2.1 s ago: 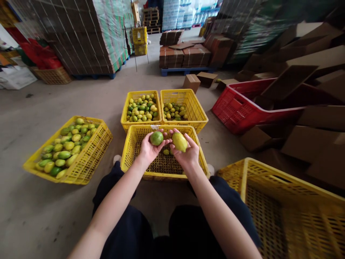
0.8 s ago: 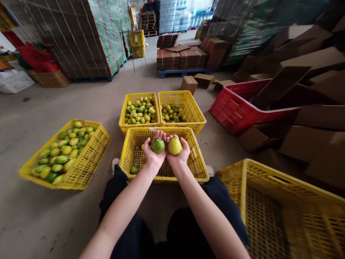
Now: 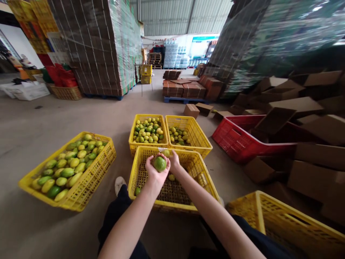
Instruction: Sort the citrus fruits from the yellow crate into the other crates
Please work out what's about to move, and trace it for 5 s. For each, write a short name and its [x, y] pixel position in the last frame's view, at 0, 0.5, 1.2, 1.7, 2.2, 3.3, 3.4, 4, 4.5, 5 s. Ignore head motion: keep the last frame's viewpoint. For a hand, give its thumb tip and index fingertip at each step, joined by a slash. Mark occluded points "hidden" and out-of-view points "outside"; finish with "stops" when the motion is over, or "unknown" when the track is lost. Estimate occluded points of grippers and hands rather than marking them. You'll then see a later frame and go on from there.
round green citrus: [160, 164] [162, 165] [166, 189] [196, 133] hidden hidden hidden hidden hidden hidden
bright green citrus: hidden hidden hidden hidden [144, 194] [155, 172] [158, 170] [151, 179] [145, 183] [144, 171]
large yellow-green citrus: hidden hidden [192, 206] [192, 206] [192, 206] [192, 206] [192, 206] [192, 206] [191, 208] [183, 192]
left hand: [154, 155]/[156, 155] [156, 157]/[159, 155] [166, 184]/[164, 182] [184, 134]/[183, 136] [158, 181]/[153, 180] [156, 174]/[155, 172] [157, 171]/[157, 171] [153, 172]/[155, 173] [150, 173]/[151, 171] [143, 166]/[147, 165]

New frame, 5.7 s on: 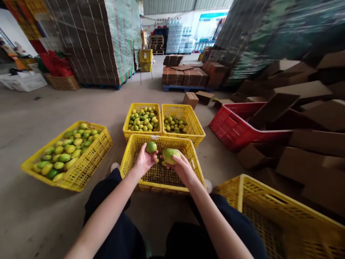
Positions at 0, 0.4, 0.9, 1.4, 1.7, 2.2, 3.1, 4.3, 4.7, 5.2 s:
bright green citrus: [151, 147] [164, 146] [163, 148] [158, 144] [156, 144] [158, 149] [153, 151] [154, 155] stops
large yellow-green citrus: [171, 156] [183, 148] [177, 151] [177, 151] [176, 153] [179, 155] [176, 155] [177, 160] [174, 161] [171, 160]
left hand: [148, 143]/[155, 148] [168, 152]/[162, 142] [167, 152]/[161, 143] [159, 141]/[157, 143] [148, 139]/[160, 146] [154, 146]/[160, 143] [151, 143]/[151, 146] [155, 146]/[159, 149] [158, 147]/[163, 155] [154, 144]/[161, 151]
right hand: [172, 155]/[169, 153] [179, 153]/[186, 144] [173, 154]/[181, 149] [173, 150]/[182, 148] [177, 147]/[176, 147] [179, 148]/[177, 146] [174, 148]/[175, 151] [177, 146]/[172, 153] [173, 150]/[168, 155] [172, 150]/[167, 152]

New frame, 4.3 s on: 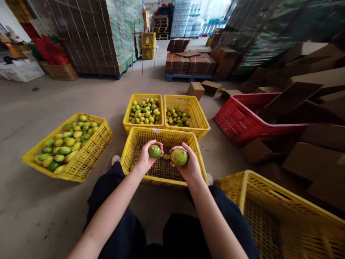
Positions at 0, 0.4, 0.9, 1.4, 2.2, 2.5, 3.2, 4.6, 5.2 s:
bright green citrus: [155, 151] [157, 154] [157, 152] [155, 146] [158, 145] [159, 145] [159, 150] [159, 148] [156, 153]
left hand: [156, 141]/[160, 145] [160, 142]/[164, 151] [155, 139]/[163, 147] [151, 142]/[157, 140] [152, 140]/[164, 144] [152, 140]/[164, 145] [159, 139]/[163, 143] [153, 138]/[162, 140] [148, 139]/[158, 145]
right hand: [181, 142]/[175, 150] [176, 146]/[170, 151] [175, 146]/[169, 148] [178, 145]/[172, 151] stops

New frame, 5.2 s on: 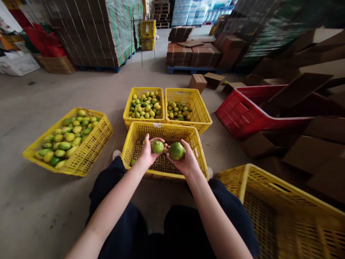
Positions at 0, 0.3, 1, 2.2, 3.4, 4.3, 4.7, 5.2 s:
bright green citrus: [157, 147] [158, 144] [156, 141] [160, 140] [164, 144] [160, 147] [158, 146] [160, 159]
large yellow-green citrus: [176, 151] [178, 149] [175, 147] [181, 147] [181, 143] [180, 151] [181, 151] [201, 151]
left hand: [150, 134]/[160, 140] [159, 136]/[159, 138] [152, 133]/[160, 137] [157, 130]/[164, 139] [161, 133]/[165, 139] [154, 134]/[159, 132] [153, 137]/[157, 133] [156, 155]/[159, 152]
right hand: [180, 141]/[176, 142] [180, 140]/[175, 143] [180, 140]/[175, 140] [184, 137]/[177, 142] [182, 141]/[181, 137] [186, 142]/[183, 138] [186, 141]/[183, 139] [205, 143]/[204, 137]

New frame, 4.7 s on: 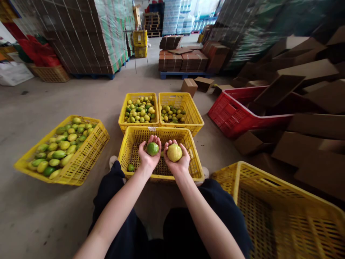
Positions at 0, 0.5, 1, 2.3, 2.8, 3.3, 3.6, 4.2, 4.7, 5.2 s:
bright green citrus: [153, 149] [155, 162] hidden hidden hidden hidden hidden hidden hidden hidden
large yellow-green citrus: [174, 153] [192, 151] [204, 151] hidden hidden hidden hidden hidden hidden hidden
small yellow lemon: hidden hidden hidden hidden [139, 171] [139, 171] [139, 171] [143, 158] [146, 147] [158, 145]
oval light green citrus: hidden [169, 154] [169, 154] [169, 154] [169, 154] [169, 154] [182, 150] [175, 158] [176, 148] [176, 149]
left hand: [147, 141]/[151, 136] [151, 158]/[155, 155] [130, 123]/[132, 124] [140, 160]/[140, 160] [139, 162]/[138, 160] [139, 159]/[136, 159] [137, 169]/[135, 168] unknown
right hand: [178, 143]/[176, 141] [195, 143]/[194, 137] [209, 144]/[208, 136] [172, 141]/[173, 141] [168, 158]/[170, 155] [170, 157]/[171, 153] [179, 154]/[180, 146] [178, 163]/[174, 156] [173, 151]/[174, 144] [171, 152]/[175, 144]

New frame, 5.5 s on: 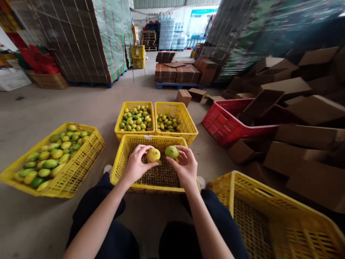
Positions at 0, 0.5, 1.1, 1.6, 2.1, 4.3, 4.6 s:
small yellow lemon: [153, 155] [151, 153] [149, 152] [142, 157] [144, 157] [152, 166] [154, 176]
oval light green citrus: [172, 152] [166, 153] [166, 155] [168, 161] [167, 162] hidden [146, 149]
left hand: [158, 162]/[154, 148] [156, 160]/[151, 147] [145, 148]/[155, 150] [142, 143]/[147, 150] [140, 144]/[148, 148] [152, 152]/[159, 150] [149, 147]/[149, 145]
right hand: [166, 156]/[174, 149] [163, 159]/[169, 149] [170, 151]/[170, 152] [168, 151]/[166, 154] [169, 149]/[164, 156] [143, 170]/[148, 151] [152, 165]/[151, 163]

